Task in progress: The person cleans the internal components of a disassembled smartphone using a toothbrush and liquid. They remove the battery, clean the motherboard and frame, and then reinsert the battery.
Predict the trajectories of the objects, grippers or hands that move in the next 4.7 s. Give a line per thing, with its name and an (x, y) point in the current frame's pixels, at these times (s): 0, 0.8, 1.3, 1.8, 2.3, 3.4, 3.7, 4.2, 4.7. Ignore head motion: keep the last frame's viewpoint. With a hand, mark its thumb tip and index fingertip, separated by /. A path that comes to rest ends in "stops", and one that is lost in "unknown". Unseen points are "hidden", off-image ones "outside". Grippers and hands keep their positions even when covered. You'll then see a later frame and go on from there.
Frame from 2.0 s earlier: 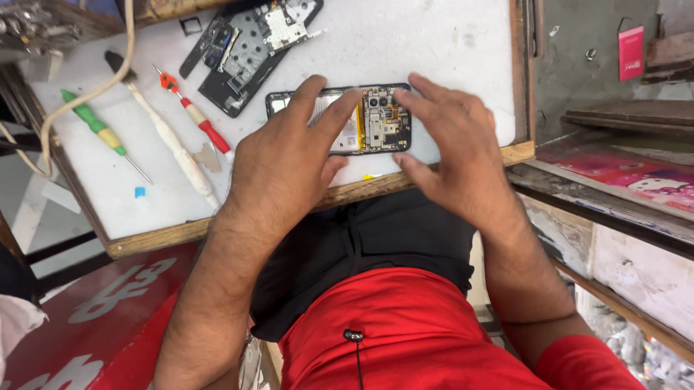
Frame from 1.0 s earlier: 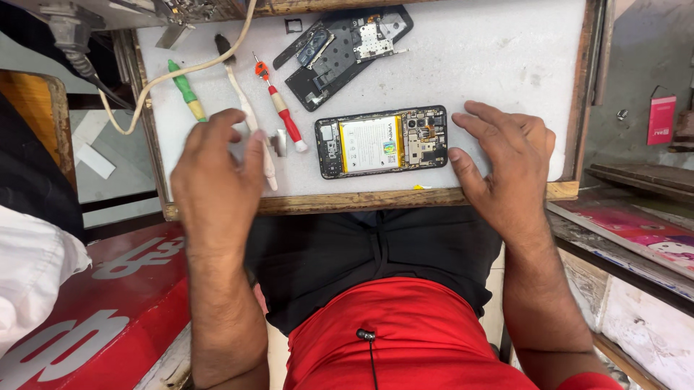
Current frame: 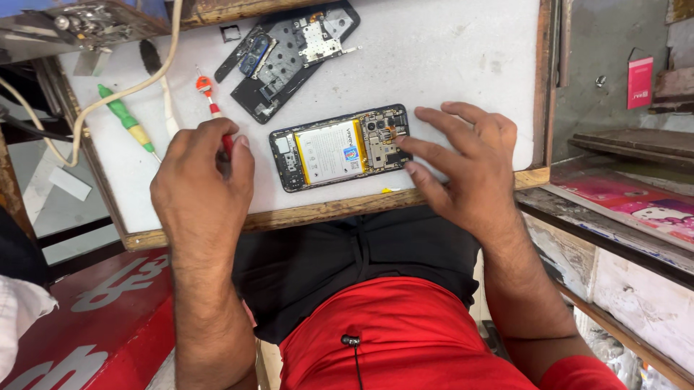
opened smartphone: (340, 147) (340, 147) (352, 143) (375, 148) (375, 146) (361, 135) (376, 127) (372, 137) (376, 149)
white battery with yellow edges: (331, 152) (331, 152) (331, 152) hidden hidden (344, 154) (374, 145) (374, 153) (379, 166)
red screwdriver: (217, 117) (259, 174) (332, 144) (383, 122) (380, 122) (305, 132) (316, 126) (227, 161) (262, 153)
left hand: (241, 142)/(229, 125) (287, 173)/(286, 152) (347, 124)/(353, 90) (358, 126)/(354, 119) (351, 122)/(347, 117) (335, 139)/(320, 118) (344, 126)/(332, 111) (306, 147)/(283, 102) (343, 130)/(326, 77)
right hand: (409, 163)/(403, 140) (400, 176)/(395, 156) (408, 166)/(403, 147) (408, 162)/(408, 142) (406, 162)/(407, 141) (418, 161)/(441, 92) (397, 131)/(388, 78) (394, 138)/(379, 90) (394, 144)/(376, 100)

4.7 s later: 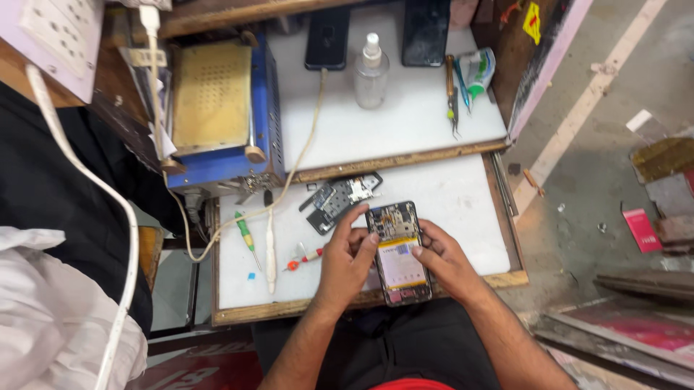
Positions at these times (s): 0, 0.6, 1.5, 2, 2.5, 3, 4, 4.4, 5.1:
opened smartphone: (399, 252) (410, 259) (417, 259) stops
white battery with yellow edges: (401, 264) (412, 258) (413, 250) (411, 253) (411, 251) (410, 246) (410, 252) (409, 255) (406, 256)
left hand: (376, 235)/(366, 204) (384, 251)/(373, 220) (391, 254)/(382, 223) (391, 257)/(382, 225) (390, 257)/(382, 226) (387, 252)/(379, 230) (393, 255)/(381, 234) (394, 256)/(382, 236) (396, 265)/(394, 249)
right hand: (410, 245)/(397, 218) (425, 255)/(406, 235) (425, 264)/(405, 247) (427, 266)/(411, 243) (426, 265)/(413, 238) (424, 270)/(411, 246) stops

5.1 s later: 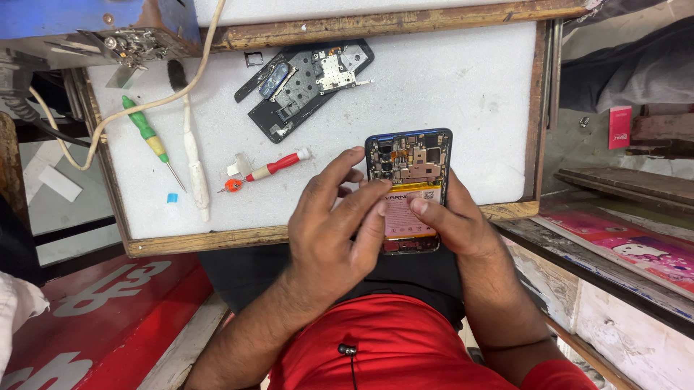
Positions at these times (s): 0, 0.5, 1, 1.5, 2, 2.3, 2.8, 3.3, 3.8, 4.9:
white battery with yellow edges: (410, 212) (394, 196) (398, 193) (412, 199) (393, 195) (407, 214) (399, 204) (398, 207) (400, 207) (395, 202)
left hand: (381, 202)/(382, 180) (409, 214)/(427, 186) (417, 206)/(427, 177) (406, 192)/(413, 179) (419, 199)/(426, 180) (412, 187)/(414, 179) (404, 210)/(430, 193) (426, 233)/(427, 194) (433, 237)/(430, 195) (431, 231)/(422, 180)
right hand: (419, 203)/(405, 162) (417, 198)/(404, 158) (411, 188)/(400, 150) (418, 196)/(410, 154) (411, 194)/(401, 157) (409, 198)/(399, 161) (416, 199)/(404, 158) (418, 205)/(404, 163) (424, 203)/(405, 165) (411, 199)/(402, 158)

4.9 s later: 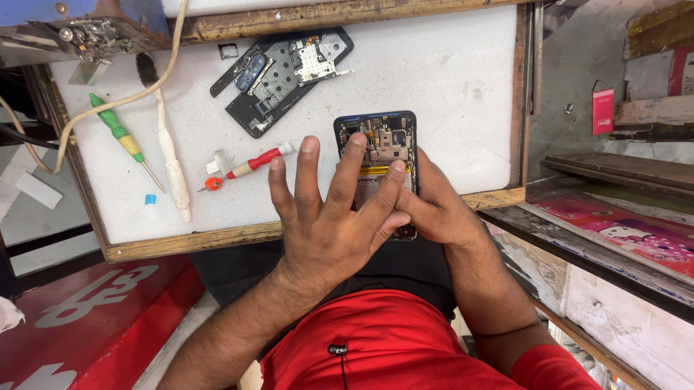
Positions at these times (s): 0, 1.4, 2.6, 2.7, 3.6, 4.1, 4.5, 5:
opened smartphone: (377, 173) (390, 165) (384, 152) (384, 151) (339, 178) (406, 129) (401, 126) (401, 124)
white battery with yellow edges: (374, 190) (389, 187) (366, 171) (367, 170) (313, 205) (171, 141) (163, 133) (149, 134)
left hand: (410, 217)/(399, 166) (377, 191)/(363, 156) (357, 173)/(348, 135) (359, 171)/(349, 136) (354, 209)/(282, 158) (205, 166)/(124, 96) (193, 155)/(150, 113) (388, 156)/(390, 126)
right hand: (390, 186)/(380, 146) (416, 158)/(398, 137) (407, 169)/(410, 139) (402, 168)/(411, 137) (357, 190)/(364, 166) (445, 101)/(440, 76) (423, 85)/(418, 34) (435, 91)/(423, 46)

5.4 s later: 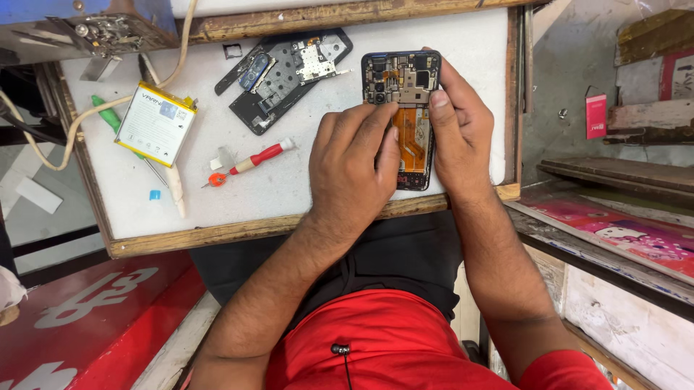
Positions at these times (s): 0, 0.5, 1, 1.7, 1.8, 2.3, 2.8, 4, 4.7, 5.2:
opened smartphone: (402, 117) (401, 118) (399, 116) (394, 119) (393, 120) (385, 120) (378, 122) (389, 119) (404, 113) (407, 102)
left hand: (392, 132)/(389, 103) (400, 118)/(399, 102) (403, 125)/(409, 105) (392, 130)/(399, 100) (395, 137)/(400, 108) (390, 145)/(389, 126) (383, 161)/(386, 131) (393, 161)/(395, 123) (308, 178)/(305, 150) (179, 178)/(166, 170)
right hand: (434, 89)/(428, 45) (433, 89)/(427, 49) (430, 87)/(425, 47) (423, 97)/(419, 47) (414, 109)/(419, 45) (393, 124)/(405, 62) (397, 137)/(422, 46) (401, 137)/(437, 40) (407, 110)/(419, 71) (416, 105)/(437, 69)

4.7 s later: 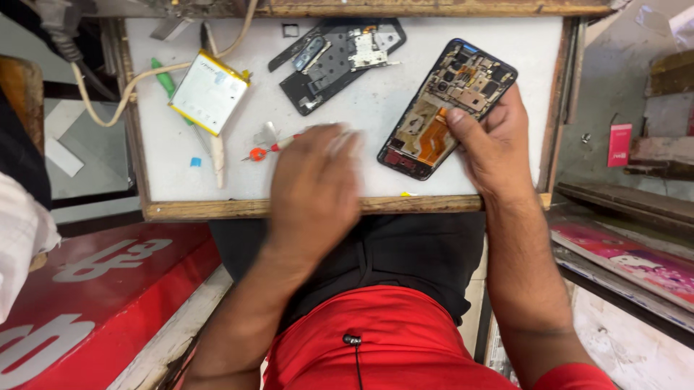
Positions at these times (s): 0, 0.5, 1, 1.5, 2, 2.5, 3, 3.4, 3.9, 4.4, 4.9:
opened smartphone: (448, 108) (451, 99) (444, 106) (447, 99) (446, 95) (454, 94) (432, 90) (448, 70) (452, 75) (442, 71) (437, 78)
white toothbrush with dark bristles: (217, 146) (211, 145) (206, 145) (186, 151) (282, 155) (366, 126) (350, 75) (406, 124) (407, 133) (418, 114) (400, 131)
left hand: (348, 161)/(352, 133) (221, 148)/(210, 138) (220, 140)/(180, 102) (163, 176)/(151, 149) (273, 188)/(271, 177) (388, 142)/(364, 107) (370, 97)/(355, 49) (378, 158)/(402, 108) (380, 164)/(430, 119) (380, 165)/(426, 117) (377, 175)/(418, 120)
right hand: (452, 105)/(468, 70) (460, 102)/(485, 70) (452, 105)/(474, 71) (457, 106)/(476, 72) (459, 97)/(485, 71) (483, 95)/(478, 68) (439, 105)/(452, 85) (461, 89)/(487, 76) (463, 85)/(491, 73) (452, 94)/(481, 84) (452, 92)/(482, 82)

